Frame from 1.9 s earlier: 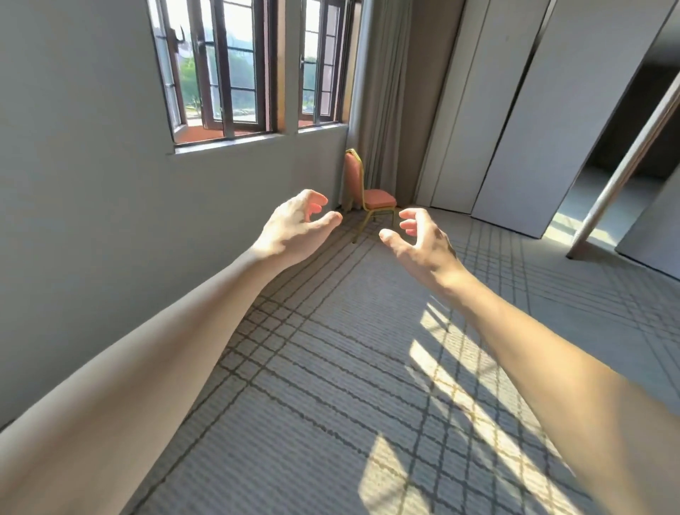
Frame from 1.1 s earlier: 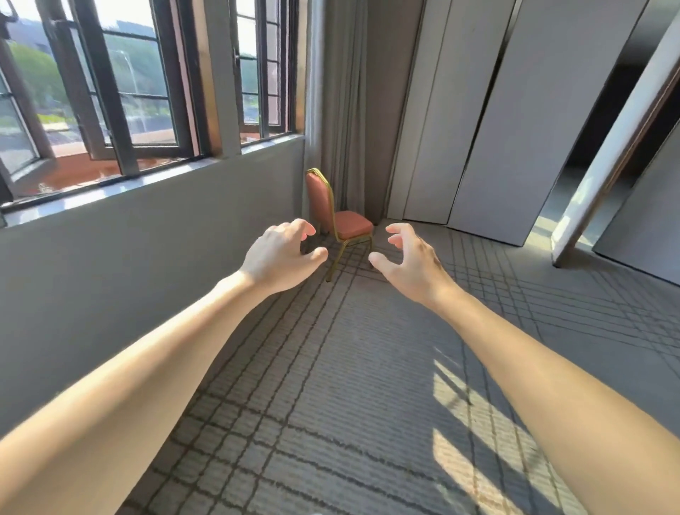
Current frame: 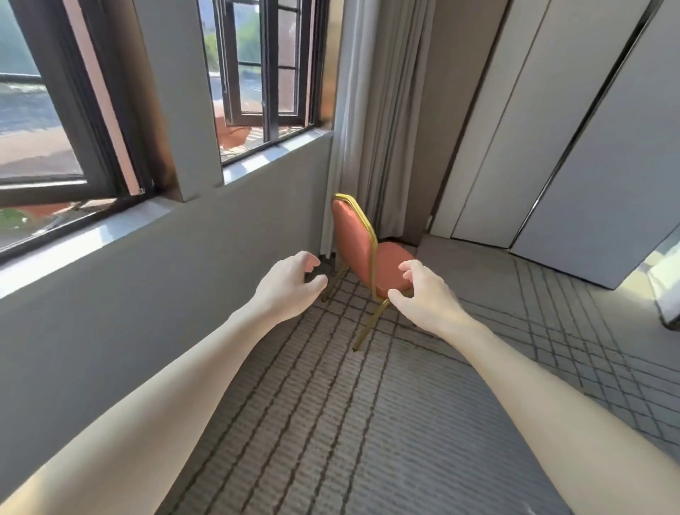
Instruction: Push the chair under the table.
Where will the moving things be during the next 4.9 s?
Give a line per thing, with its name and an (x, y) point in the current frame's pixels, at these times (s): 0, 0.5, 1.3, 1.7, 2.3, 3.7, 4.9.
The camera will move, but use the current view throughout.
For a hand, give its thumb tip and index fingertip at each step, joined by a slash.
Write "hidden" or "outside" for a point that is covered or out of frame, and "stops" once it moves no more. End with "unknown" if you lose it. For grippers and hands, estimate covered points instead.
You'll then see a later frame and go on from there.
red padded chair with gold frame: (372, 265) (372, 265) (372, 265) (385, 259) (404, 251) (450, 307) (466, 375)
left hand: (321, 276)/(318, 263) (319, 200)/(318, 198) (343, 187)/(343, 191) (378, 175)/(375, 182) (427, 158)/(423, 169) (478, 201)/(473, 205) (573, 283)/(560, 282)
right hand: (391, 289)/(401, 267) (359, 222)/(368, 218) (347, 202)/(357, 201) (373, 183)/(384, 186) (419, 167)/(424, 170) (468, 205)/(464, 210) (554, 281)/(552, 290)

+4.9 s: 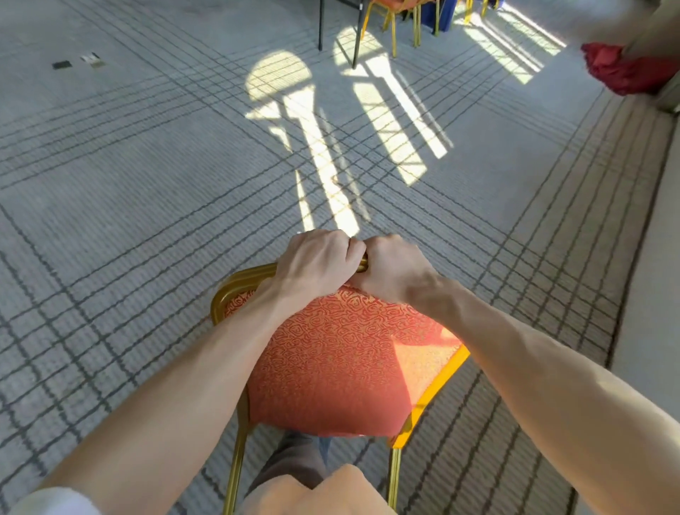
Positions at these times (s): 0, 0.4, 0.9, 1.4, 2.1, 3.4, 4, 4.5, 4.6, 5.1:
red padded chair with gold frame: (335, 361) (334, 248) (327, 205) (348, 163) (373, 95) (399, 30) (409, 5) outside outside outside
left hand: (355, 234)/(337, 263) (355, 137)/(339, 163) (345, 169)/(336, 189) (361, 102)/(347, 125) (384, 31)/(372, 51) (403, 8)/(399, 15) outside outside outside outside
right hand: (342, 271)/(355, 265) (341, 171)/(349, 169) (349, 189)/(354, 191) (361, 127)/(365, 129) (375, 46)/(380, 49) (406, 18)/(409, 19) outside outside outside outside

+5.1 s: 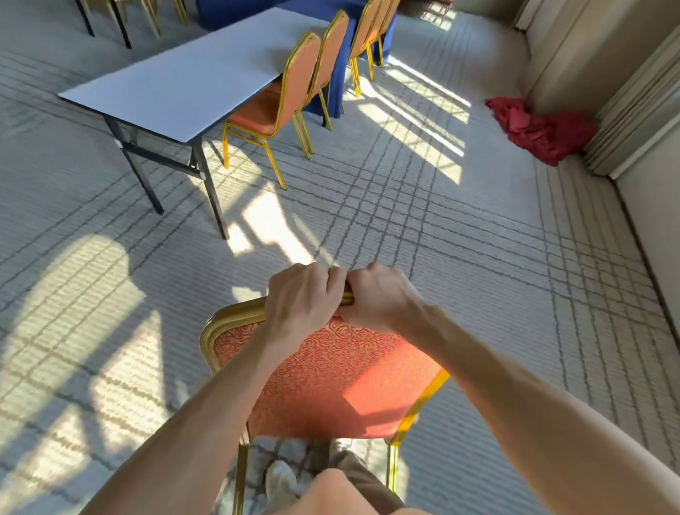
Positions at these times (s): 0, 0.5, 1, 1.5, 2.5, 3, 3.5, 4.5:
red padded chair with gold frame: (324, 377) (363, 250) (372, 179) (360, 139) (378, 73) (380, 83) (350, 69) (309, 53)
left hand: (333, 262)/(319, 297) (363, 219)/(354, 235) (361, 125)/(355, 149) (358, 92)/(352, 105) (369, 59)/(367, 75) (358, 68)/(354, 77) (322, 49)/(318, 58) (294, 42)/(299, 57)
right hand: (327, 304)/(347, 293) (365, 232)/(371, 232) (364, 147)/(367, 151) (360, 108)/(365, 112) (375, 65)/(376, 72) (362, 73)/(366, 77) (326, 57)/(331, 58) (300, 55)/(303, 57)

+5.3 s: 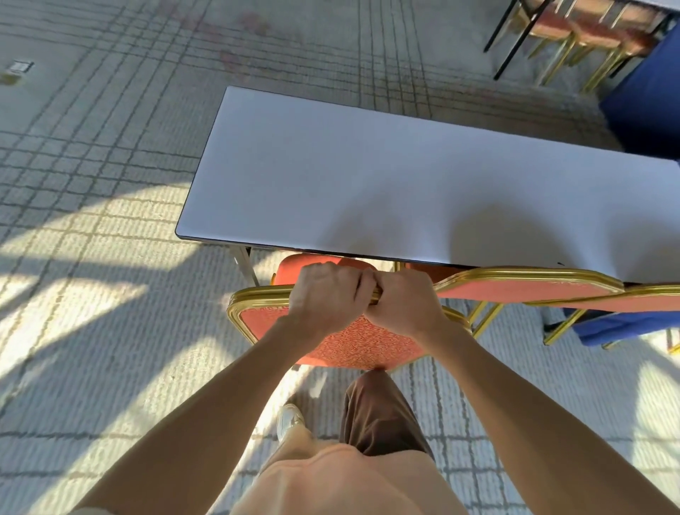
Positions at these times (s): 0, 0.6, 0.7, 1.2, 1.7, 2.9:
red padded chair with gold frame: (342, 324) (357, 271) (359, 263) (349, 244) (348, 236) (370, 244)
left hand: (361, 269)/(348, 296) (369, 239)/(355, 263) (364, 228)/(350, 253) (358, 221)/(343, 244) (355, 208)/(344, 230) (396, 198)/(380, 217)
right hand: (367, 294)/(374, 300) (368, 260)/(373, 261) (361, 252)/(366, 253) (357, 245)/(365, 248) (353, 234)/(363, 237) (391, 235)/(389, 228)

